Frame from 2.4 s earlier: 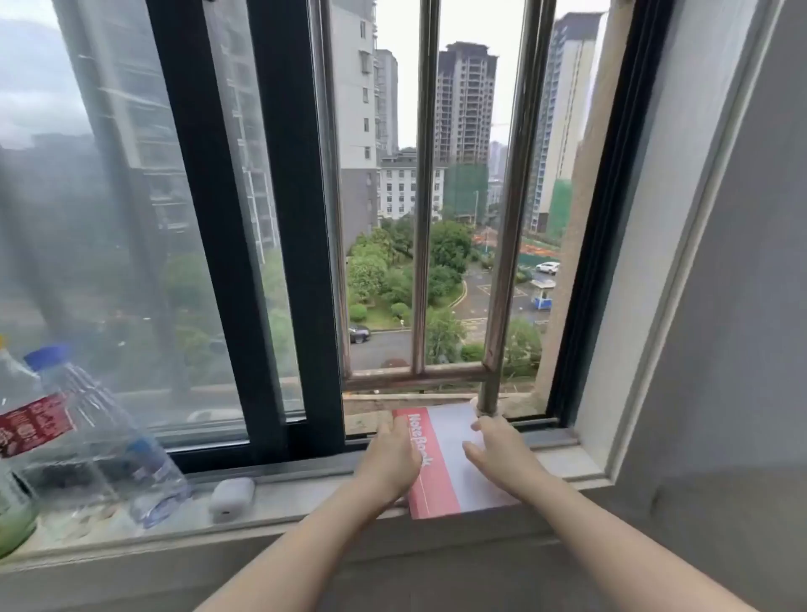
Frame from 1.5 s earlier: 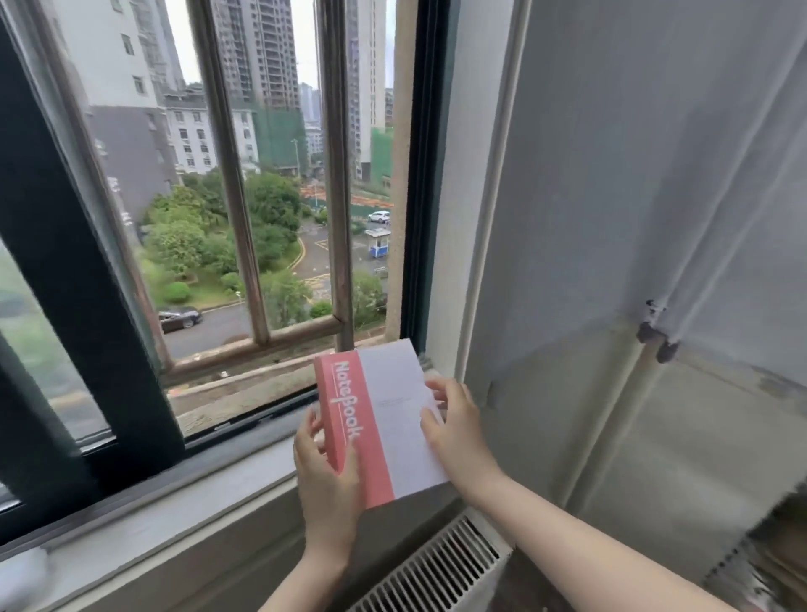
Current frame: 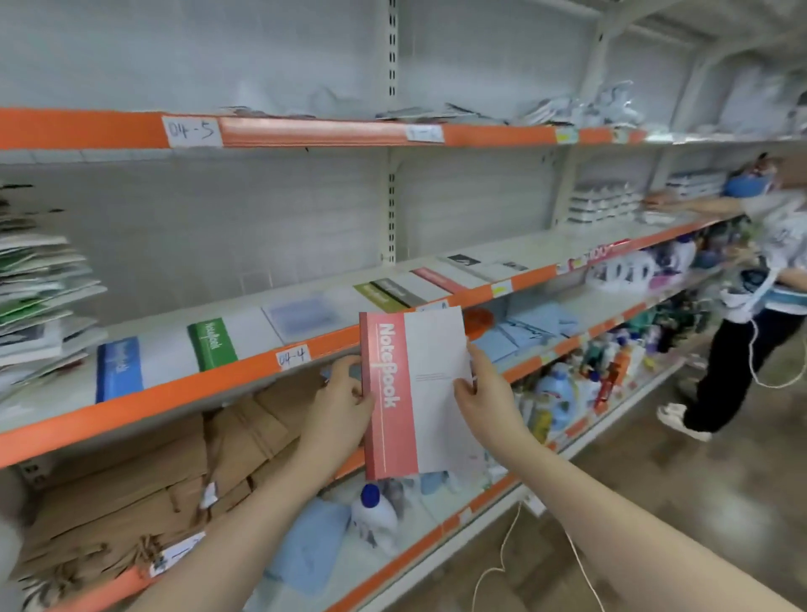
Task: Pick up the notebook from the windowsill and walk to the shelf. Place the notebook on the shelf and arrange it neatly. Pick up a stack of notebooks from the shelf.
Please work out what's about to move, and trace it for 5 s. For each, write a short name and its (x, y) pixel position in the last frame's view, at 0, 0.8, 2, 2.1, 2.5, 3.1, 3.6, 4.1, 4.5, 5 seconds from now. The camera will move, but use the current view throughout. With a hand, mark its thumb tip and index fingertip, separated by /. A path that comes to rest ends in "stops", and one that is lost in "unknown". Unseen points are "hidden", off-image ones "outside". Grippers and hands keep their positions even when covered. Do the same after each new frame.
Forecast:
red and white notebook: (417, 392) (446, 282) (463, 266) (463, 265) (463, 264) (437, 261) stops
left hand: (376, 384)/(365, 354) (421, 281)/(419, 272) (435, 275)/(426, 269) (433, 275)/(424, 266) (450, 281)/(443, 275) (320, 287)/(312, 291) (39, 288)/(35, 263) outside outside outside
right hand: (462, 379)/(454, 341) (471, 280)/(469, 264) (469, 277)/(455, 275) (473, 275)/(455, 277) (465, 280)/(465, 288) (343, 291)/(336, 294) (172, 266)/(166, 274) (44, 175)/(43, 197) outside/(10, 189) (24, 180)/(32, 192)

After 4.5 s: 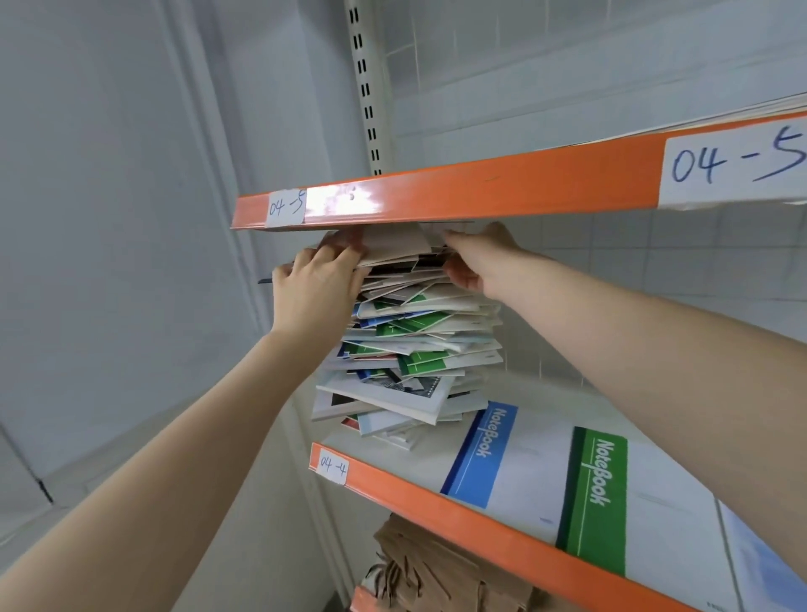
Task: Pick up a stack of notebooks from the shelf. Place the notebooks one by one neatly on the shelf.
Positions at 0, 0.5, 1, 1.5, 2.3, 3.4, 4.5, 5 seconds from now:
red and white notebook: (393, 240) (421, 246) (493, 253) (710, 417) outside outside hidden hidden
red and white notebook: hidden hidden hidden (759, 297) outside outside outside outside
red notebook with worn cover: hidden hidden hidden (596, 280) hidden hidden outside outside
left hand: (360, 261)/(358, 241) (400, 272)/(394, 262) (361, 295)/(373, 300) (581, 326)/(619, 328) outside outside outside outside
right hand: (442, 235)/(451, 246) (462, 238)/(466, 250) (535, 262)/(529, 254) outside/(777, 385) outside outside outside outside

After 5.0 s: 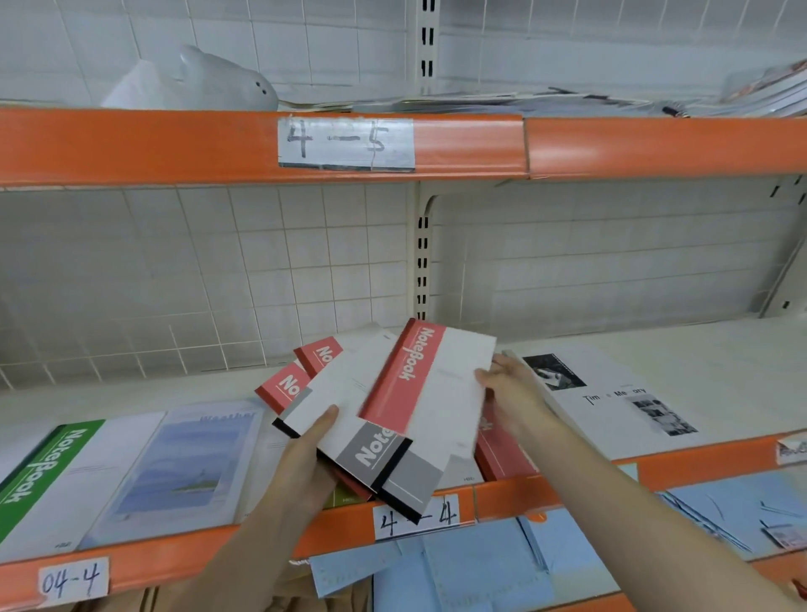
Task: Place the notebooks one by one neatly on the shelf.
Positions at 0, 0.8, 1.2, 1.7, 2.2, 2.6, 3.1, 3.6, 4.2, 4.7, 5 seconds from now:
red and white notebook: (429, 385) (521, 422) (510, 419) (511, 413) (509, 420) (498, 419) (441, 448) stops
gray and white notebook: (347, 416) (366, 404) (365, 406) (366, 405) (349, 401) (304, 365) (337, 395) (382, 387) (377, 422) (357, 400) (426, 392)
gray and white notebook: (414, 480) (424, 452) (425, 455) (421, 451) (410, 435) (368, 415) (282, 432) (294, 440) (292, 464) (298, 462) (273, 410)
red and white notebook: (325, 353) (317, 357) (317, 358) (315, 357) (296, 367) (243, 321) (245, 366) (245, 385) (263, 394) (260, 375) (192, 370)
red notebook with worn cover: (284, 387) (279, 392) (279, 393) (280, 391) (264, 402) (204, 366) (204, 416) (202, 427) (222, 421) (213, 422) (154, 424)
left hand: (342, 409)/(341, 396) (335, 406)/(337, 394) (336, 407)/(339, 394) (336, 406)/(338, 391) (322, 404)/(327, 395) (273, 376)/(279, 366) (246, 412)/(273, 402) (272, 425)/(274, 417) (289, 432)/(304, 413) (295, 441)/(296, 417) (256, 420)/(251, 395)
right hand: (475, 379)/(475, 362) (475, 390)/(484, 378) (441, 387)/(453, 375) (444, 388)/(450, 371) (446, 382)/(452, 375) (442, 348)/(432, 369) (402, 365)/(404, 357) (413, 319)/(393, 304) (290, 424)/(283, 404) (409, 407)/(413, 420) (480, 394)/(474, 400)

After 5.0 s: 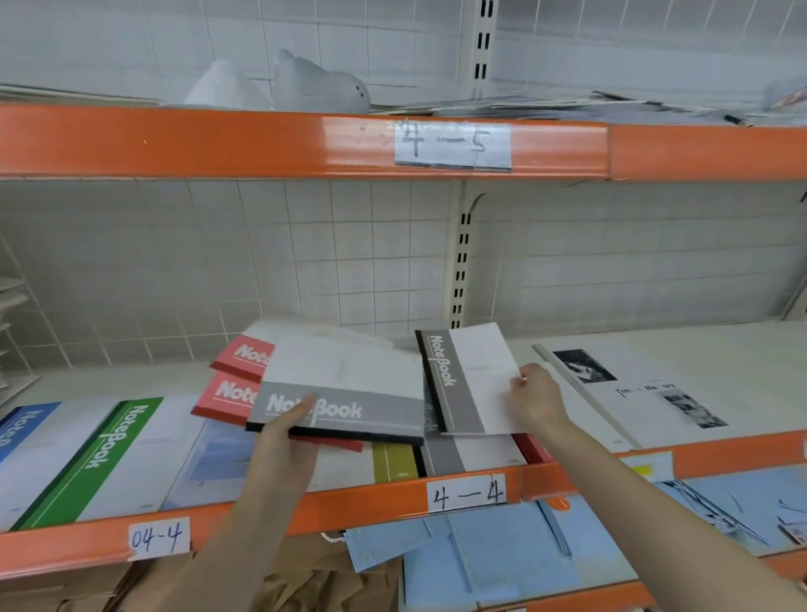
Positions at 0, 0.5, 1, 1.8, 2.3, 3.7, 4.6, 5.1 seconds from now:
gray and white notebook: (472, 379) (463, 423) (459, 424) (445, 452) (445, 452) (445, 452) (445, 452) hidden
gray and white notebook: (340, 389) (332, 394) (331, 402) (432, 381) (494, 390) (504, 411) (479, 413) (458, 420)
red and white notebook: (258, 351) (252, 355) (252, 361) (329, 348) (393, 385) (386, 331) (324, 406) (328, 404)
red notebook with worn cover: (230, 399) (219, 405) (218, 415) (320, 413) (329, 428) (315, 409) (274, 420) (279, 419)
left hand: (319, 399)/(313, 376) (307, 406)/(300, 388) (307, 413)/(298, 393) (320, 404)/(319, 403) (327, 414)/(320, 412) (307, 408)/(300, 405) (312, 406)/(305, 400) (316, 405)/(308, 397)
right hand: (521, 383)/(515, 389) (473, 403)/(470, 391) (434, 429)/(437, 406) (501, 371)/(497, 375) (562, 398)/(553, 377) (419, 355)/(417, 376) (466, 421)/(471, 411) (424, 428)/(434, 416)

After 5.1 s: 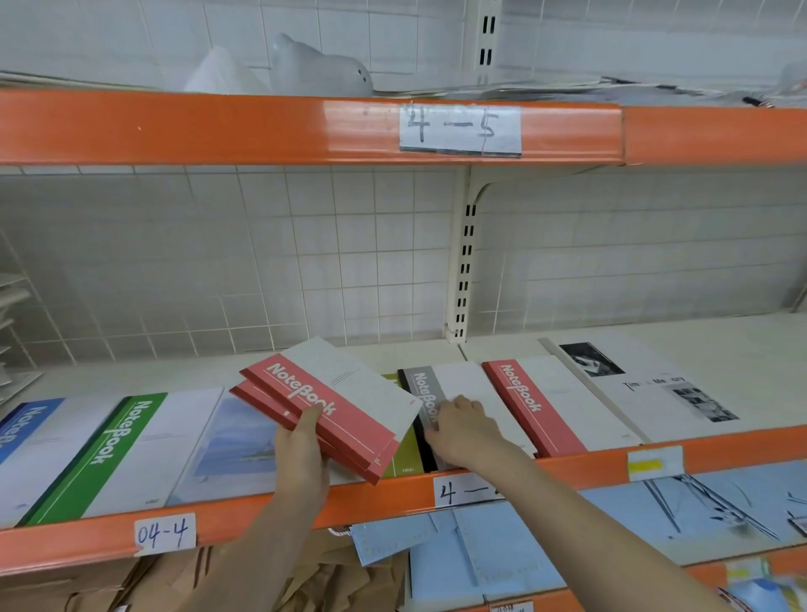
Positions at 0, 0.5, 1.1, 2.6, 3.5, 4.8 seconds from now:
red and white notebook: (333, 399) (338, 402) (388, 382) (569, 403) hidden hidden
red notebook with worn cover: (284, 414) (284, 414) (327, 384) (517, 395) (569, 405) (564, 403)
left hand: (320, 400)/(312, 391) (322, 401)/(315, 393) (352, 373)/(358, 368) (472, 379)/(460, 368) (539, 425)/(530, 410) (542, 427)/(532, 408)
right hand: (430, 423)/(440, 410) (426, 433)/(438, 398) (451, 394)/(453, 406) (590, 391)/(564, 395) (614, 407)/(593, 402) (607, 400)/(595, 390)

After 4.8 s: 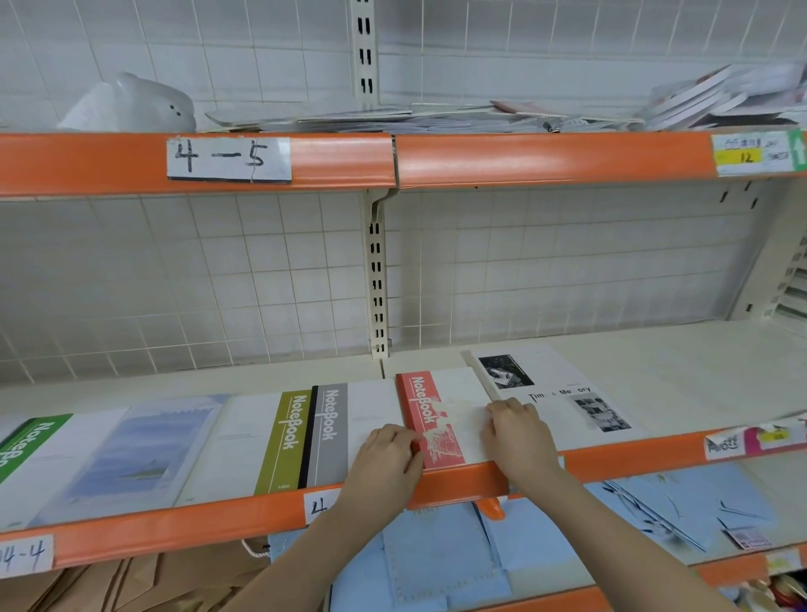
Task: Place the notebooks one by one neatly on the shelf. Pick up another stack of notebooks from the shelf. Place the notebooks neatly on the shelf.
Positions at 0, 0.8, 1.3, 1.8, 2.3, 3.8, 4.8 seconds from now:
red notebook with worn cover: (448, 416) hidden hidden hidden hidden (405, 414) hidden
red and white notebook: hidden outside outside outside outside (274, 422) (442, 415)
stack of gray and red notebooks: hidden outside outside outside outside (197, 486) (284, 413)
left hand: (422, 441)/(421, 422) outside outside outside outside (200, 450)/(221, 443) (248, 416)/(264, 420)
right hand: (497, 413)/(492, 403) (82, 414)/(79, 430) outside outside outside (316, 433)/(312, 423) (487, 417)/(498, 412)

